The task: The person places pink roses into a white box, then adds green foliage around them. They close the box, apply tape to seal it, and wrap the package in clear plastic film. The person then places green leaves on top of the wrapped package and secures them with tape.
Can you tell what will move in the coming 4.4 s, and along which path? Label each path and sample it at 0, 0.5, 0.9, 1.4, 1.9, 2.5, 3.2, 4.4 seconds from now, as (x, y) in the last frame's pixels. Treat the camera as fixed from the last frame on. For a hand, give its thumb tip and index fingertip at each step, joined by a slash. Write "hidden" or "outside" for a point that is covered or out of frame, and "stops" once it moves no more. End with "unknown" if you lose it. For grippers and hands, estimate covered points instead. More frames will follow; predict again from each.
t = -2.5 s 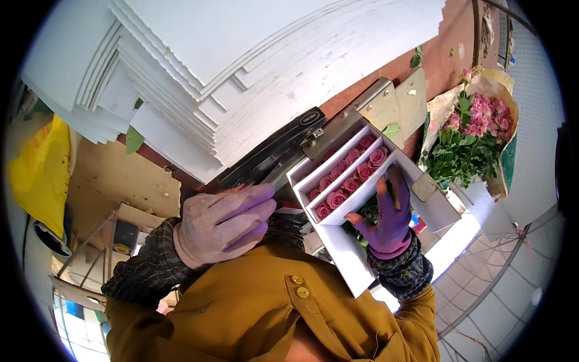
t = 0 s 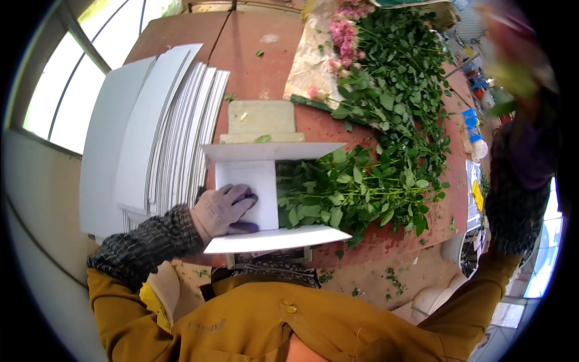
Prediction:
single pink rose: hidden (258, 227) (251, 227) (248, 231) (250, 231) (247, 230) (259, 226) (242, 204)
small bunch of pink roses: (317, 94) (317, 94) (317, 94) (327, 94) (384, 38) (379, 57) (400, 126) (262, 204)
left hand: (249, 232)/(249, 200) (250, 205)/(261, 198) (247, 233)/(251, 219) (244, 236)/(247, 224) (246, 236)/(246, 224) (244, 237)/(242, 226) (246, 228)/(259, 221) (223, 231)/(254, 224)

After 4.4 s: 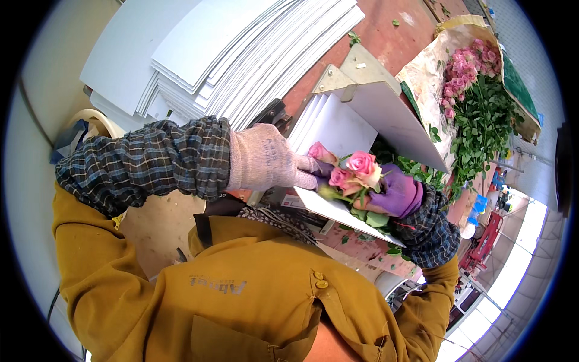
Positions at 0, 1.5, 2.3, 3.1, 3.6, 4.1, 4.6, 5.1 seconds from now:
single pink rose: (320, 154) hidden hidden hidden hidden (323, 187) stops
small bunch of pink roses: (356, 174) (383, 170) (377, 183) (349, 160) (349, 156) (344, 167) (344, 142) (340, 148)
left hand: (276, 170)/(318, 182) (295, 207)/(326, 214) (288, 201)/(322, 202) (292, 202)/(317, 203) (295, 194)/(323, 198) (301, 133)/(339, 144) (302, 178)/(329, 167) (312, 192)/(328, 183)
right hand: (357, 208)/(350, 189) (404, 189)/(397, 167) (370, 202)/(369, 183) (354, 191)/(348, 170) (370, 186)/(362, 157) (360, 182)/(356, 161) (374, 163)/(377, 148) (362, 159)/(362, 152)

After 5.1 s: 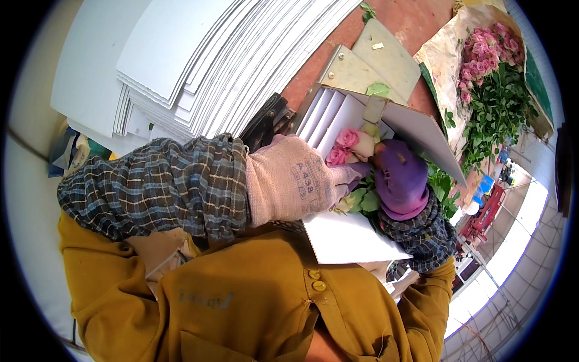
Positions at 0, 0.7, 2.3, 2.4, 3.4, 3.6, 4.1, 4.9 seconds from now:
white-and-black cardboard box of roses: (371, 167) (371, 167) (371, 167) (371, 167) (371, 167) (371, 167) (371, 167) (419, 192)
small bunch of pink roses: (351, 148) (335, 143) (355, 130) (352, 128) (338, 151) (333, 149) (339, 144) (345, 137)
left hand: (320, 196)/(336, 183) (307, 193)/(324, 177) (320, 187)/(339, 165) (320, 186)/(339, 164) (334, 151)/(351, 135) (334, 155)/(351, 135) (325, 169)/(345, 140) (315, 164)/(349, 134)
right hand: (375, 157)/(375, 150) (389, 192)/(389, 175) (388, 143)/(385, 128) (385, 136)/(381, 123) (355, 186)/(359, 176) (349, 176)/(350, 167) (349, 197)/(352, 186) (358, 259)/(349, 230)

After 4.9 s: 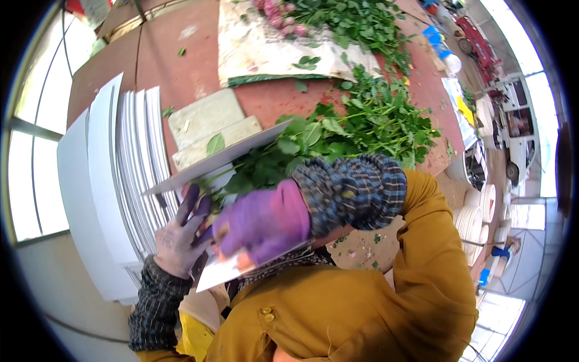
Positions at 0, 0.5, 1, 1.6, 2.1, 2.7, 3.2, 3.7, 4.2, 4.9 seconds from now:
white-and-black cardboard box of roses: (231, 199) (225, 212) (241, 183) (240, 177) (236, 181) (258, 175) (264, 171) (267, 193) (283, 180) (277, 182)
black stapler: (190, 208) (190, 208) (190, 208) (190, 208) (197, 213) (207, 220) (231, 222) (240, 221) (228, 219) (184, 175)
left hand: (213, 233)/(207, 201) (211, 224)/(214, 196) (215, 220)/(216, 206) (215, 216)/(212, 215) (188, 224)/(195, 208) (202, 207)/(223, 190) (200, 183)/(215, 182) (223, 199)/(237, 190) (240, 168)/(251, 176) (234, 164)/(247, 175)
right hand: (254, 275)/(239, 259) (228, 191)/(193, 184) (255, 199)/(248, 190) (249, 193)/(249, 182) (245, 197)/(246, 184) (207, 277)/(198, 255) (216, 274)/(210, 251) (197, 249)/(205, 245) (171, 247)/(182, 240) (154, 212)/(141, 188)

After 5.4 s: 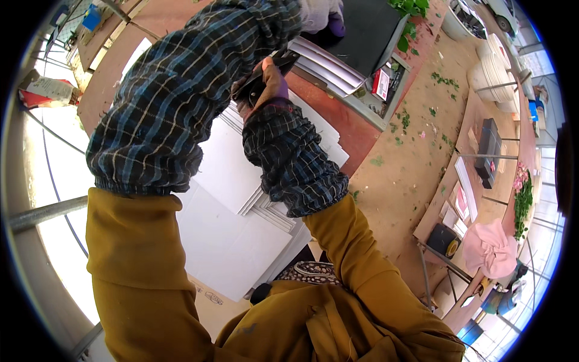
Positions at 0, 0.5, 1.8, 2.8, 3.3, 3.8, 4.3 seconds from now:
white-and-black cardboard box of roses: (353, 38) (353, 38) (362, 24) (339, 27) stops
black stapler: (268, 76) (335, 119) (379, 123) (365, 16) (429, 80) (353, 109) (329, 119)
left hand: (315, 19)/(335, 32) (312, 20)/(330, 29) (356, 39)/(354, 15) (321, 42)/(330, 38) (329, 202)/(318, 191) (368, 222)/(352, 214) (361, 216)/(350, 211)
right hand: (267, 57)/(256, 66) (339, 126)/(325, 107) (383, 162)/(366, 128) (393, 29)/(377, 20) (442, 101)/(416, 82) (376, 133)/(361, 110) (348, 144)/(332, 97)

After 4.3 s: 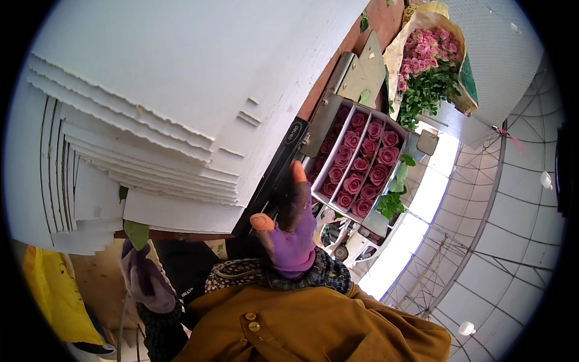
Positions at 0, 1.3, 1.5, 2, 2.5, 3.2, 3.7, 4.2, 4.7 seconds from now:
white-and-black cardboard box of roses: (364, 165) (364, 165) (364, 165) (364, 165) (385, 151) (391, 146) (379, 209) (383, 227) (345, 241)
left hand: (144, 264)/(138, 246) (373, 186)/(369, 149) (350, 185)/(367, 152) (336, 174)/(363, 145) (339, 155)/(350, 138) (342, 152)/(347, 138) (404, 164)/(407, 160) (406, 200)/(408, 196) (386, 212)/(396, 207)
right hand: (250, 217)/(296, 164) (353, 185)/(347, 177) (350, 188)/(346, 179) (323, 201)/(318, 189) (314, 222)/(314, 213) (307, 236)/(307, 230) (300, 245)/(297, 240) (336, 232)/(336, 231) (364, 199)/(364, 198)

